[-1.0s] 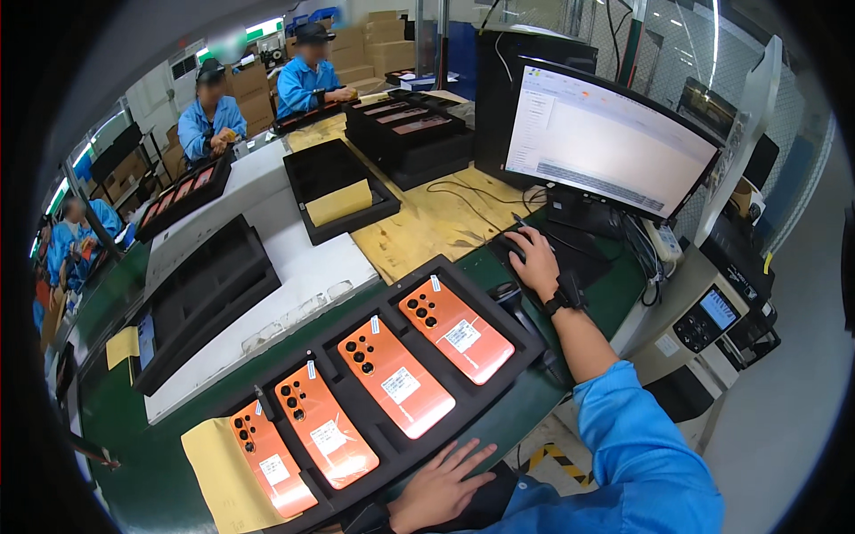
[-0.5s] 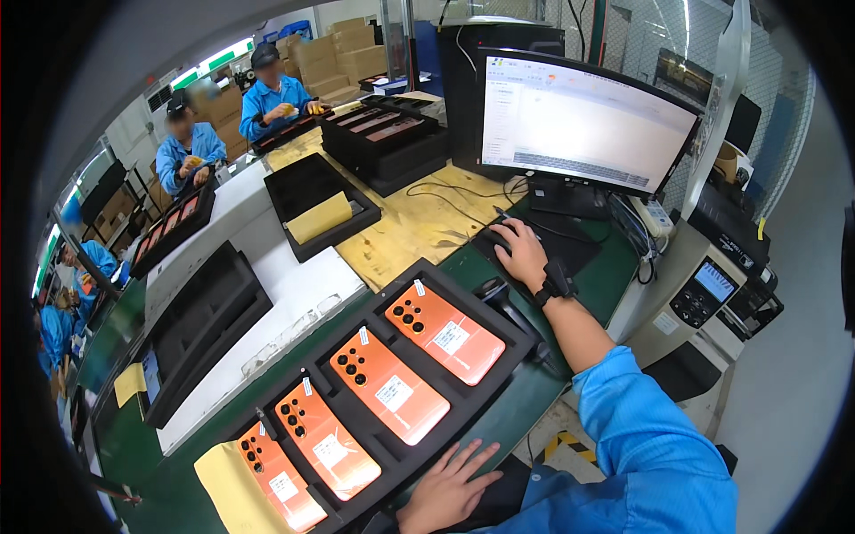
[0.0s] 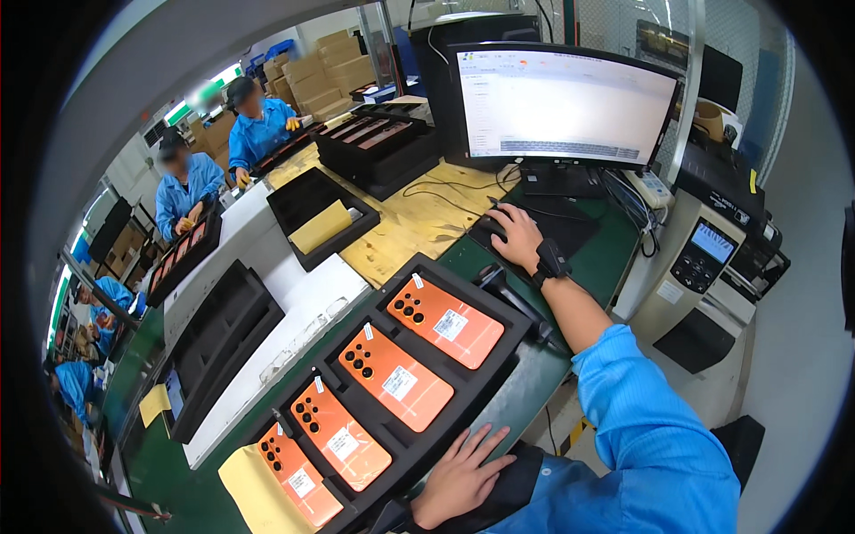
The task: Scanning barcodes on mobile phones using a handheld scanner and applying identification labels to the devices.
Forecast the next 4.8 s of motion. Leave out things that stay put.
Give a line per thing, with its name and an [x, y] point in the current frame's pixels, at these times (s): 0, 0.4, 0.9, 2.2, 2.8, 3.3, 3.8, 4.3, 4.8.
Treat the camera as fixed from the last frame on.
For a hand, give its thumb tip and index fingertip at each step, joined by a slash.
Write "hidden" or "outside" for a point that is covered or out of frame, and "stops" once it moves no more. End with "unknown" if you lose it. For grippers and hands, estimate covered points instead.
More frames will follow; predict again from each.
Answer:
black handheld barcode scanner: [504, 290] [504, 290] [504, 290] [504, 290] [504, 290] [523, 258] [487, 312] [428, 382] [379, 421]
left hand: [498, 476]/[516, 458] [495, 475]/[512, 458] [496, 475]/[514, 458] [500, 476]/[517, 458] [498, 476]/[515, 458] [502, 472]/[518, 456] [511, 466]/[520, 455] [517, 464]/[523, 450] [520, 458]/[526, 450]
right hand: [496, 236]/[491, 214] [496, 237]/[491, 218] [497, 237]/[492, 218] [498, 236]/[492, 217] [501, 228]/[503, 206] [530, 246]/[511, 263] [500, 284]/[497, 322] [446, 347]/[443, 385] [399, 385]/[393, 416]

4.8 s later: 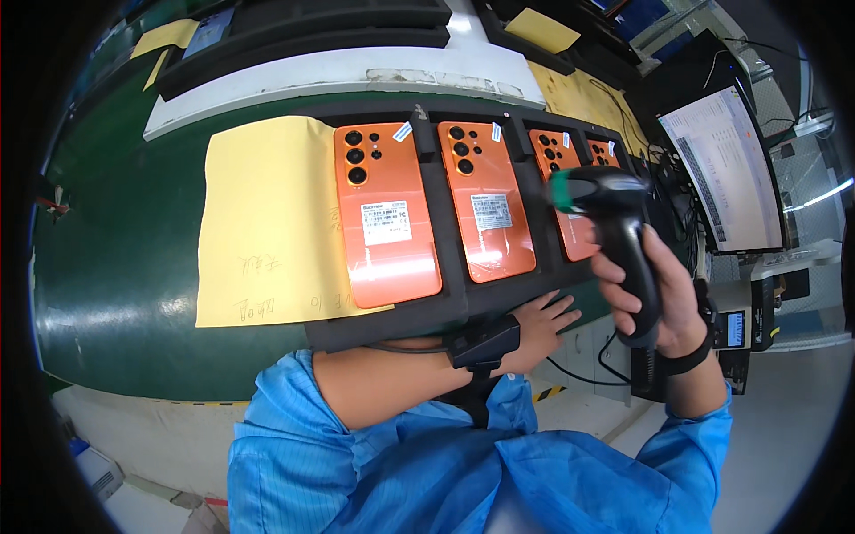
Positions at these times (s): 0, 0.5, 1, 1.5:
black handheld barcode scanner: [619, 230] [584, 235] [531, 238] [509, 234]
left hand: [543, 348]/[547, 345] [560, 338]/[573, 324] [543, 346]/[548, 339] [546, 350]/[551, 342]
right hand: [648, 217]/[591, 232] [615, 211]/[548, 243] [553, 217]/[486, 247] [546, 226]/[488, 268]

